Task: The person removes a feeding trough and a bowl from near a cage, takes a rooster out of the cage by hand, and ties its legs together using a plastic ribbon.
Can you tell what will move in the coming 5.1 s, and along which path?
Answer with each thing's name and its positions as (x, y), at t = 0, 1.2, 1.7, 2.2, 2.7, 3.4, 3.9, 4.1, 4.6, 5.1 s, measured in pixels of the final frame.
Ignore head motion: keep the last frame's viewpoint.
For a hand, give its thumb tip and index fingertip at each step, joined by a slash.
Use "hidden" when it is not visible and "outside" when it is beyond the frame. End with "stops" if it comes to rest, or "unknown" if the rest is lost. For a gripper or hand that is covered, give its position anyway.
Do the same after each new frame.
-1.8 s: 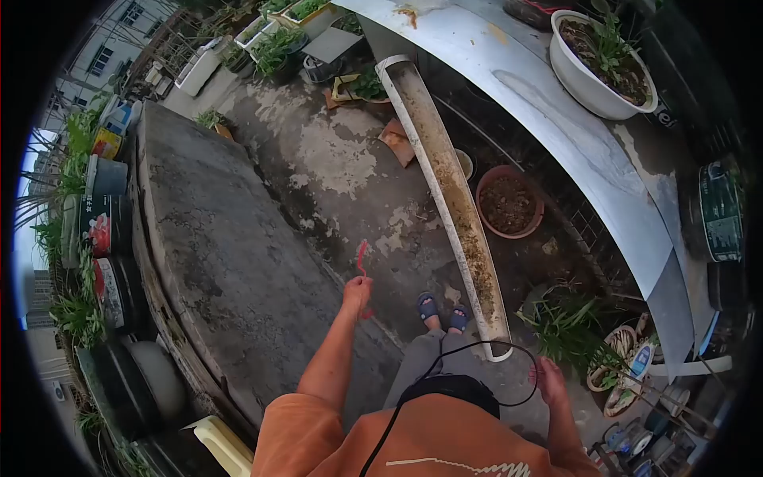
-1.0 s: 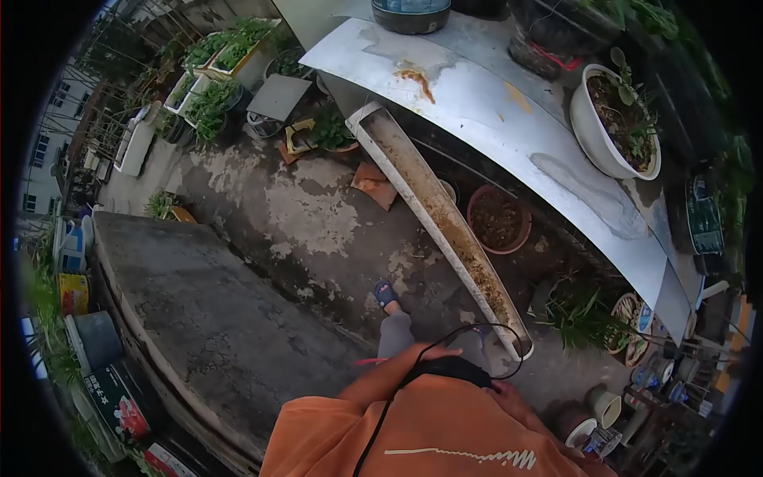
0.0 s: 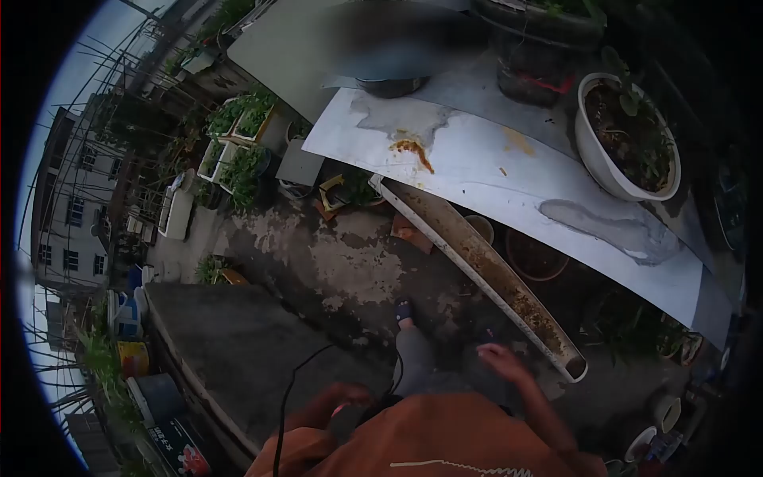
long white feeding trough: (486, 268) (491, 247) (481, 273) (464, 285) (459, 286) (461, 305) stops
red plastic ribbon: hidden (347, 205) (318, 203) (367, 286) (347, 304) (360, 271) (398, 263) (411, 264) (431, 251) (434, 255)
left hand: (372, 395)/(372, 403) (373, 187)/(371, 186) (345, 178)/(344, 178) (365, 297)/(367, 295) (346, 314)/(348, 315) (362, 286)/(367, 284) (411, 277)/(415, 275) (423, 277)/(427, 277) (426, 259)/(430, 258) (427, 260)/(431, 258)
right hand: (479, 353)/(476, 352) (424, 237)/(432, 234) (406, 262)/(414, 261) (396, 267)/(402, 265) (400, 269)/(404, 267) (459, 352)/(472, 348) (486, 329)/(510, 326) (508, 321)/(519, 320) (529, 259)/(530, 255) (554, 203)/(561, 203)

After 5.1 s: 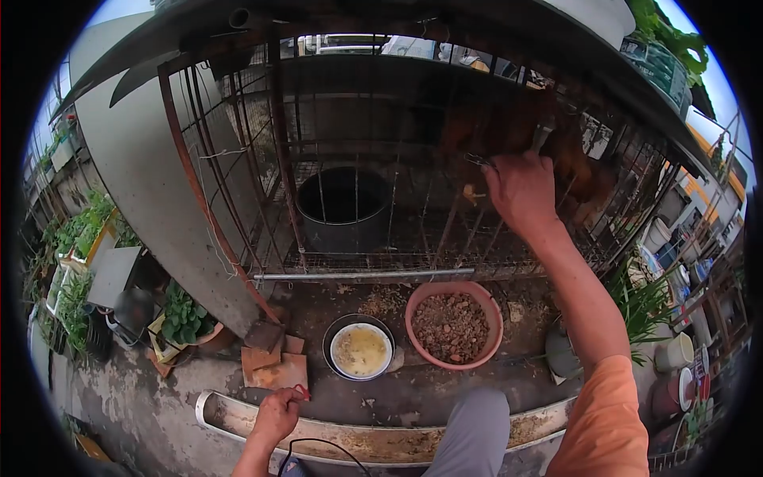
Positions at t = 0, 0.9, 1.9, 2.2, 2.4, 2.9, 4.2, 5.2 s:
red plastic ribbon: (302, 392) (307, 405) (315, 401) (318, 404) (327, 403) hidden (214, 375) (205, 352)
wire grid cage door: (352, 179) (352, 179) (348, 179) (341, 175) (309, 179) (199, 217) (150, 206) (167, 216)
bent wire hook: (477, 160) (548, 156) (547, 154) (547, 154) (547, 153) (547, 153) (547, 153) hidden
left hand: (293, 403)/(300, 399) (303, 404)/(308, 399) (306, 403)/(308, 398) (305, 407)/(306, 402) (322, 404)/(319, 399) (321, 413)/(298, 396) (171, 322)/(170, 336) (174, 310)/(171, 321)
right hand: (489, 172)/(498, 170) (560, 163)/(566, 170) (465, 186)/(472, 167) (468, 188)/(478, 167) (460, 244)/(451, 231) (295, 413)/(275, 359) (488, 377)/(487, 371) (361, 203)/(364, 214)

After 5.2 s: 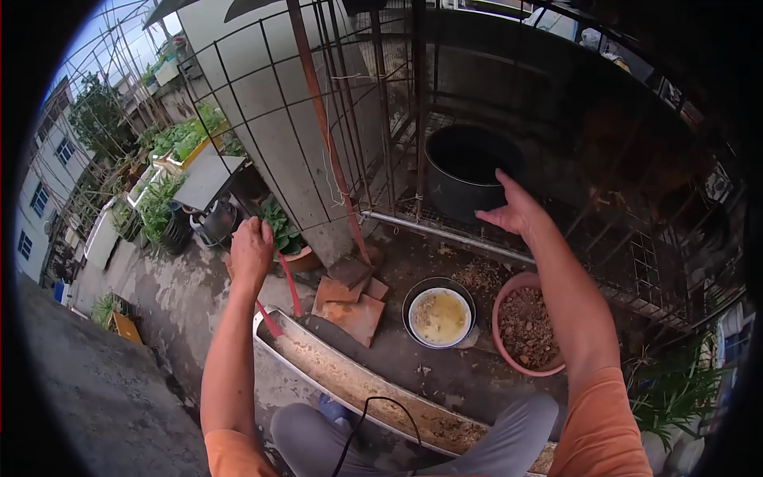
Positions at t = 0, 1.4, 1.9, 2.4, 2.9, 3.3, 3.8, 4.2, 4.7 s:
long white feeding trough: (399, 408) (399, 408) (399, 408) (399, 408) (399, 408) (421, 438) (434, 420) (440, 400) (418, 385)
red plastic ribbon: (284, 272) (282, 275) (286, 261) (286, 265) (302, 349) (335, 348) (328, 349) (319, 334) (347, 372)
wire grid cage door: (280, 131) (266, 163) (282, 150) (296, 173) (299, 198) stops
black bucket: (471, 171) (405, 149) (400, 153) stops
left hand: (264, 223)/(257, 233) (266, 230)/(261, 239) (266, 217)/(260, 225) (271, 229)/(262, 233) (285, 319)/(278, 322) (319, 325)/(312, 327) (316, 331)/(308, 331) (299, 319)/(287, 321) (329, 366)/(320, 369)
right hand: (496, 167)/(494, 180) (422, 151)/(419, 161) (452, 158)/(444, 173) (575, 417)/(570, 416) outside (506, 476)/outside (503, 474)/(494, 476) (557, 429)/(555, 426) (485, 349)/(483, 345)

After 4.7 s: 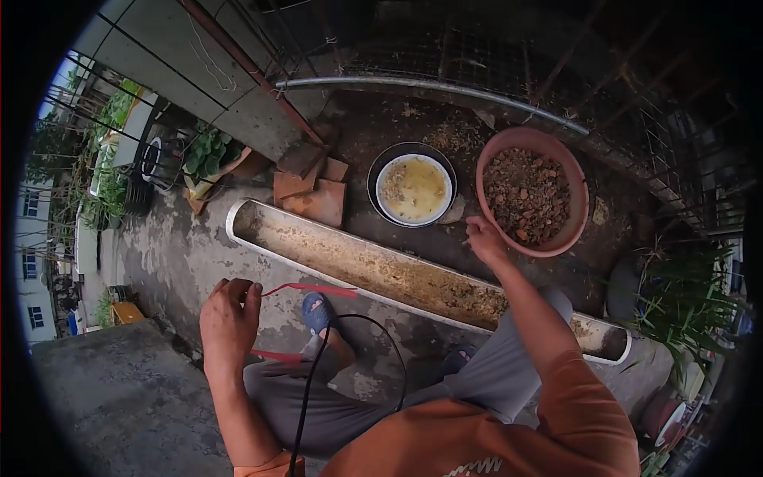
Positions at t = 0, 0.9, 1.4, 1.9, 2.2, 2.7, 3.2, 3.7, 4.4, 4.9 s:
red plastic ribbon: (280, 289) (260, 301) (264, 294) (265, 290) (268, 288) (265, 286) (275, 278) (326, 261) (318, 263) (316, 269)
white bowl: (414, 190) (413, 191) (413, 190) (412, 190) (412, 190) (414, 189) (428, 189) (532, 227) (640, 294) (660, 286)
left hand: (254, 288)/(249, 293) (243, 319)/(237, 317) (248, 314)/(241, 311) (252, 314)/(246, 311) (253, 312)/(247, 309) (254, 311)/(248, 307) (258, 293)/(254, 290) (295, 254)/(288, 259) (293, 242)/(282, 242) (276, 250)/(263, 245)
right hand: (471, 224)/(469, 219) (449, 184)/(454, 183) (452, 183)/(461, 180) (449, 184)/(454, 180) (450, 185)/(455, 182) (450, 195)/(457, 194) (465, 206)/(469, 206) (567, 256)/(565, 259) (637, 327)/(636, 329) (643, 314)/(641, 312)

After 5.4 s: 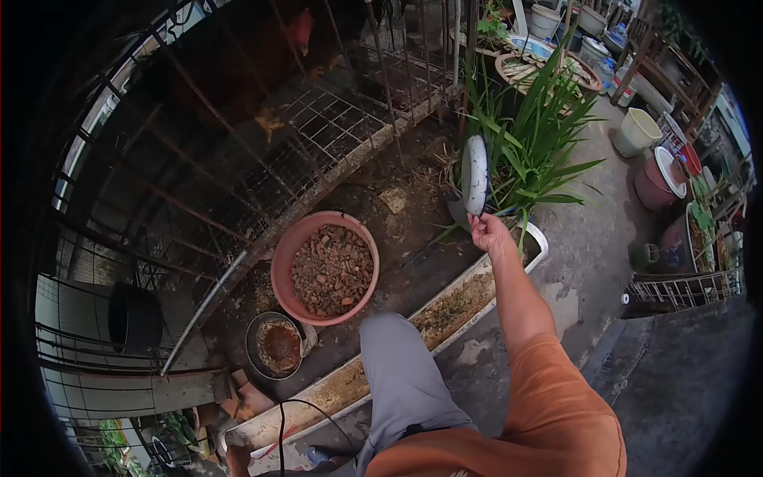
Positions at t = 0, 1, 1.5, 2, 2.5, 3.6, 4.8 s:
red plastic ribbon: (265, 451) (247, 425) (237, 442) (246, 466) (246, 464) (363, 207) (250, 72)
white bowl: (475, 175) (400, 238) (282, 350) (280, 344) stops
left hand: (248, 446)/(240, 450) (233, 420)/(234, 426) (227, 446)/(231, 451) (239, 475)/(241, 476) (235, 465)/(236, 467) (191, 364)/(192, 357) (213, 192)/(217, 194)
right hand: (476, 213)/(470, 213) (450, 240)/(454, 242) (304, 335)/(308, 329) (300, 333)/(304, 328) (291, 355)/(299, 350) (395, 175)/(384, 177) (223, 20)/(244, 8)

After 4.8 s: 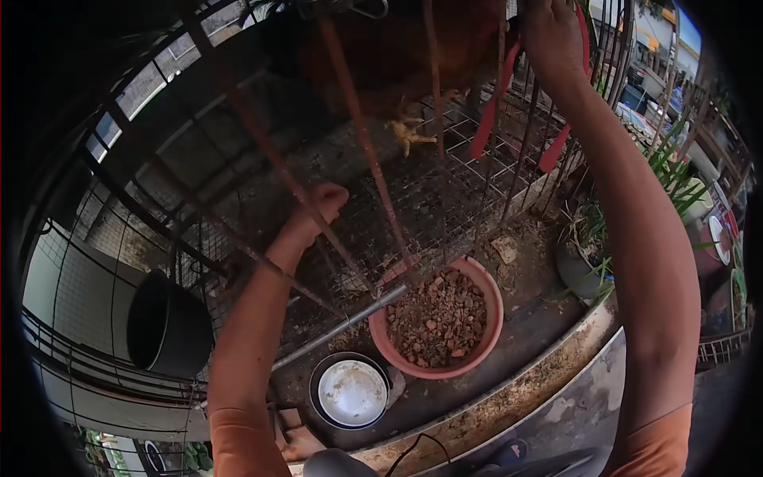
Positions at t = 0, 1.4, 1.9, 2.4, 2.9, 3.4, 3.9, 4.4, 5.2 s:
red plastic ribbon: (515, 60) (516, 100) (467, 61) (480, 72) (592, 81) (323, 233) (321, 283) (297, 273) (259, 336)
red-brown rooster: (393, 54) (370, 82) (309, 116) (289, 159) (192, 240) (122, 317) (120, 333) (113, 323) (151, 361)
left hand: (346, 192)/(345, 197) (304, 139)/(296, 135) (313, 225)/(303, 225) (281, 267)/(270, 256) (251, 317)/(240, 307) (192, 340)/(198, 337) (219, 393)/(227, 400) (208, 380)/(219, 383) (236, 377)/(241, 372)
right hand: outside outside/(530, 1) outside outside/(524, 2) (656, 35)/(629, 36) (260, 267)/(265, 264) (233, 245)/(239, 244) (231, 270)/(237, 268) (273, 281)/(276, 289)

